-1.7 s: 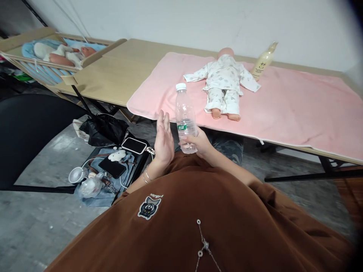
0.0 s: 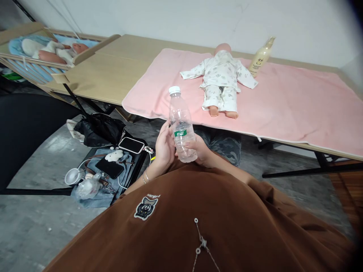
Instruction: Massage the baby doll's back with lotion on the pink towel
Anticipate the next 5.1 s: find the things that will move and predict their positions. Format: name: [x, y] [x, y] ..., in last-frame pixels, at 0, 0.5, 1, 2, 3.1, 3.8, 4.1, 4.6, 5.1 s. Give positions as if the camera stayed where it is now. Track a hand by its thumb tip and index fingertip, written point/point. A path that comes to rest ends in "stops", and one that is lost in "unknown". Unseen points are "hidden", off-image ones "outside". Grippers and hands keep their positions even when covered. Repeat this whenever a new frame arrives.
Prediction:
clear plastic water bottle with white cap: [181, 127] [186, 126] [183, 128] [182, 128] [172, 126] stops
left hand: [169, 125]/[173, 121] [172, 126]/[175, 121] [174, 128]/[176, 122] [177, 128]/[178, 125] [184, 131]/[175, 125] [183, 135]/[172, 130] [183, 135]/[172, 130] [184, 135]/[173, 130] [171, 126]/[175, 130]
right hand: [182, 144]/[179, 137] [180, 139]/[186, 133] [178, 141]/[183, 135] [177, 144]/[184, 136] unknown

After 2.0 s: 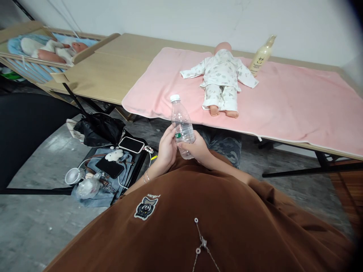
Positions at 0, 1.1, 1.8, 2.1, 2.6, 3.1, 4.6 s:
clear plastic water bottle with white cap: [182, 128] [172, 126] [169, 127] [170, 127] [170, 126] [170, 127] [162, 112]
left hand: [177, 127]/[178, 125] [184, 131]/[175, 125] [183, 134]/[172, 130] [183, 134]/[172, 130] [184, 135]/[173, 130] [171, 126]/[175, 130] [154, 114]/[162, 116]

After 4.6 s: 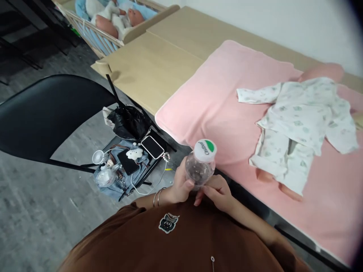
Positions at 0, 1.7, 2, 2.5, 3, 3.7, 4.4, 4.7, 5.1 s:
clear plastic water bottle with white cap: [200, 164] [174, 162] [179, 158] [171, 154] [171, 150] [158, 152] [156, 169] [130, 158] [90, 145]
right hand: [201, 185]/[195, 203] [176, 177]/[170, 160] [177, 171]/[176, 157] [172, 171]/[178, 153] [180, 153]/[174, 152] [164, 162]/[167, 151] [160, 175]/[161, 165] [165, 177]/[161, 172] [175, 179]/[172, 176]

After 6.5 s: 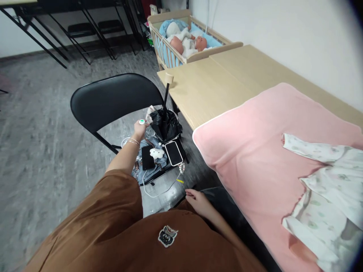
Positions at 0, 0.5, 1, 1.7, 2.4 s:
left hand: [150, 124]/[145, 121] [166, 117]/[172, 111] outside outside outside
right hand: [186, 196]/[184, 190] [212, 226]/[203, 202] unknown

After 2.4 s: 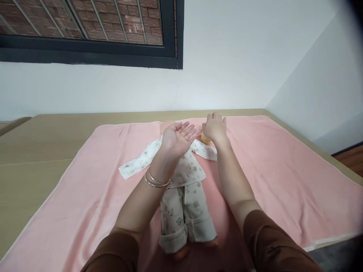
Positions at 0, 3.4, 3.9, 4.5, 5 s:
left hand: [183, 124]/[188, 120] [66, 186]/[106, 152] unknown
right hand: [205, 121]/[208, 117] outside/[107, 210] unknown

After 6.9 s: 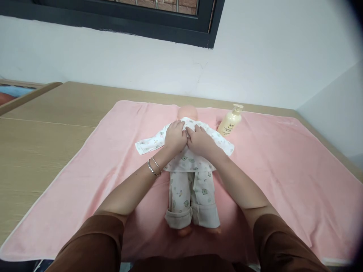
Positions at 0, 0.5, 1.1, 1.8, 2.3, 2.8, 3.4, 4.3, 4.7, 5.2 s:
left hand: [183, 130]/[184, 122] [186, 131]/[183, 125] [183, 128]/[183, 125] [186, 135]/[184, 126] [184, 130]/[183, 125] [188, 136]/[187, 126] [187, 138]/[188, 132] [186, 132]/[185, 128] [184, 131]/[184, 131] [185, 129]/[183, 123]
right hand: [189, 135]/[186, 128] [192, 131]/[193, 125] [189, 136]/[188, 129] [194, 130]/[190, 130] [193, 132]/[189, 132] [193, 130]/[192, 124] [194, 129]/[192, 126] [193, 133]/[189, 131] [191, 135]/[189, 132] [191, 130]/[192, 125]

